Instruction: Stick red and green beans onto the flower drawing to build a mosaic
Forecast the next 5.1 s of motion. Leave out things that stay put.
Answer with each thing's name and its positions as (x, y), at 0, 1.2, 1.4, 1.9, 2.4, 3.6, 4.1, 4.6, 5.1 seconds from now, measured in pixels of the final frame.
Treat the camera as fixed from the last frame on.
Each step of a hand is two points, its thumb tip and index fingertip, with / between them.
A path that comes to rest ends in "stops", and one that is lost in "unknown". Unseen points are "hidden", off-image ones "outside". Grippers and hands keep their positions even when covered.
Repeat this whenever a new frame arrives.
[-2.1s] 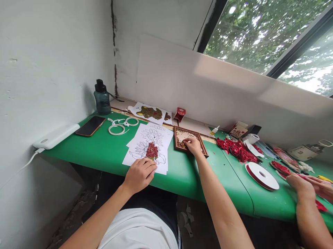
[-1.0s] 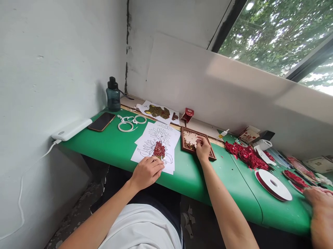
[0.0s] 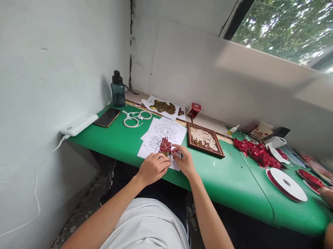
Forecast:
left hand: (168, 165)/(172, 164) (170, 154)/(174, 153) (170, 156)/(173, 155) (171, 155)/(175, 152) (171, 157)/(175, 151) (170, 157)/(172, 153) (171, 157)/(173, 151) (170, 157)/(171, 152) (170, 157)/(171, 154)
right hand: (175, 151)/(172, 144) (175, 154)/(174, 144) (175, 154)/(174, 144) (176, 153)/(174, 144) (176, 153)/(174, 144) (177, 153)/(174, 145) (176, 154)/(171, 147) (175, 154)/(170, 148) (176, 155)/(171, 151)

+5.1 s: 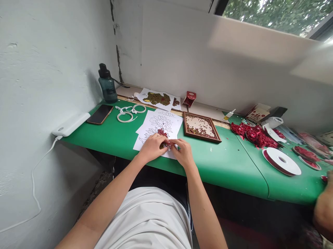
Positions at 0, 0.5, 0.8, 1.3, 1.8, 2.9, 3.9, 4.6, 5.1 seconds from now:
small red bean: hidden hidden hidden hidden hidden (205, 130) (169, 141) stops
right hand: (173, 145)/(167, 142) (172, 144)/(167, 144) (171, 145)/(166, 145) (175, 142)/(170, 142) (179, 139)/(177, 134) (207, 127)/(206, 128) (172, 144)/(169, 137) (170, 144)/(167, 137) (169, 144)/(166, 138)

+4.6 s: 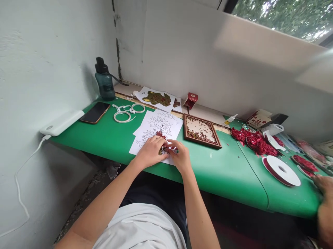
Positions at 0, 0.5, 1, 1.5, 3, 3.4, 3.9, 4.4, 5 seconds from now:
left hand: (167, 155)/(166, 148) (167, 154)/(166, 148) (167, 153)/(166, 150) (167, 153)/(167, 149) (167, 152)/(169, 140) (166, 150)/(166, 137) (165, 150)/(165, 140) (167, 151)/(165, 141) (168, 152)/(166, 143)
right hand: (169, 149)/(166, 142) (168, 149)/(165, 143) (173, 146)/(170, 141) (174, 146)/(170, 142) (172, 146)/(169, 144) (168, 146)/(164, 139) (165, 146)/(165, 138) (169, 146)/(172, 134) (207, 133)/(206, 131)

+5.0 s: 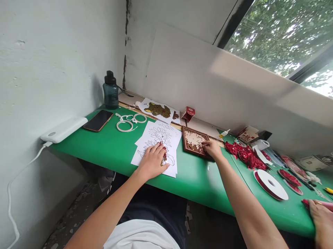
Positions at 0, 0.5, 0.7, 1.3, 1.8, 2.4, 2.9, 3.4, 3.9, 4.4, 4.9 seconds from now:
small red bean: (202, 144) (207, 140) (195, 147) (170, 159) (172, 159) (173, 158) (175, 159) hidden hidden hidden hidden
left hand: (169, 163)/(166, 154) (169, 163)/(167, 152) (168, 164)/(168, 151) (169, 170)/(171, 153) (169, 164)/(170, 156) (169, 162)/(169, 160) (171, 165)/(170, 163) (170, 165)/(169, 163) (167, 163)/(169, 162) (163, 161)/(166, 161) (162, 161)/(166, 162)
right hand: (203, 145)/(202, 144) (207, 141)/(205, 141) (195, 147)/(194, 148) (173, 161)/(170, 161) (175, 160)/(171, 161) (176, 160)/(173, 160) (177, 159)/(174, 160) (185, 154)/(184, 154) (182, 157)/(177, 152) (172, 164)/(165, 161) (171, 165)/(164, 159)

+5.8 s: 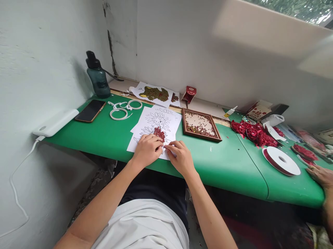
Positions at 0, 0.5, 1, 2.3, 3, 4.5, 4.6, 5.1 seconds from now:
right hand: (169, 148)/(164, 147) (171, 143)/(167, 146) (171, 142)/(167, 143) (172, 145)/(164, 144) (166, 144)/(164, 145) (191, 137)/(186, 137) (190, 140)/(184, 140) (186, 142)/(183, 144)

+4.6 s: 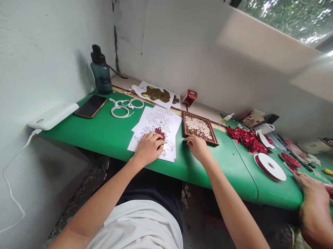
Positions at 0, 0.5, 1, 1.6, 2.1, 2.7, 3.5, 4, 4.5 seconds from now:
small red bean: hidden hidden hidden hidden hidden hidden hidden (193, 125) (179, 131)
left hand: (162, 145)/(166, 144) (165, 148)/(169, 144) (169, 153)/(170, 143) (166, 151)/(170, 150) (160, 131)/(159, 136) (134, 114)/(132, 104) (163, 148)/(165, 139) (162, 149)/(163, 140) (162, 149)/(164, 142)
right hand: (190, 143)/(184, 142) (186, 145)/(182, 146) (181, 150)/(177, 152) (199, 134)/(193, 134) (172, 141)/(169, 143) (206, 129)/(203, 129) (198, 126)/(195, 121) (196, 125)/(192, 120) (180, 131)/(182, 121)

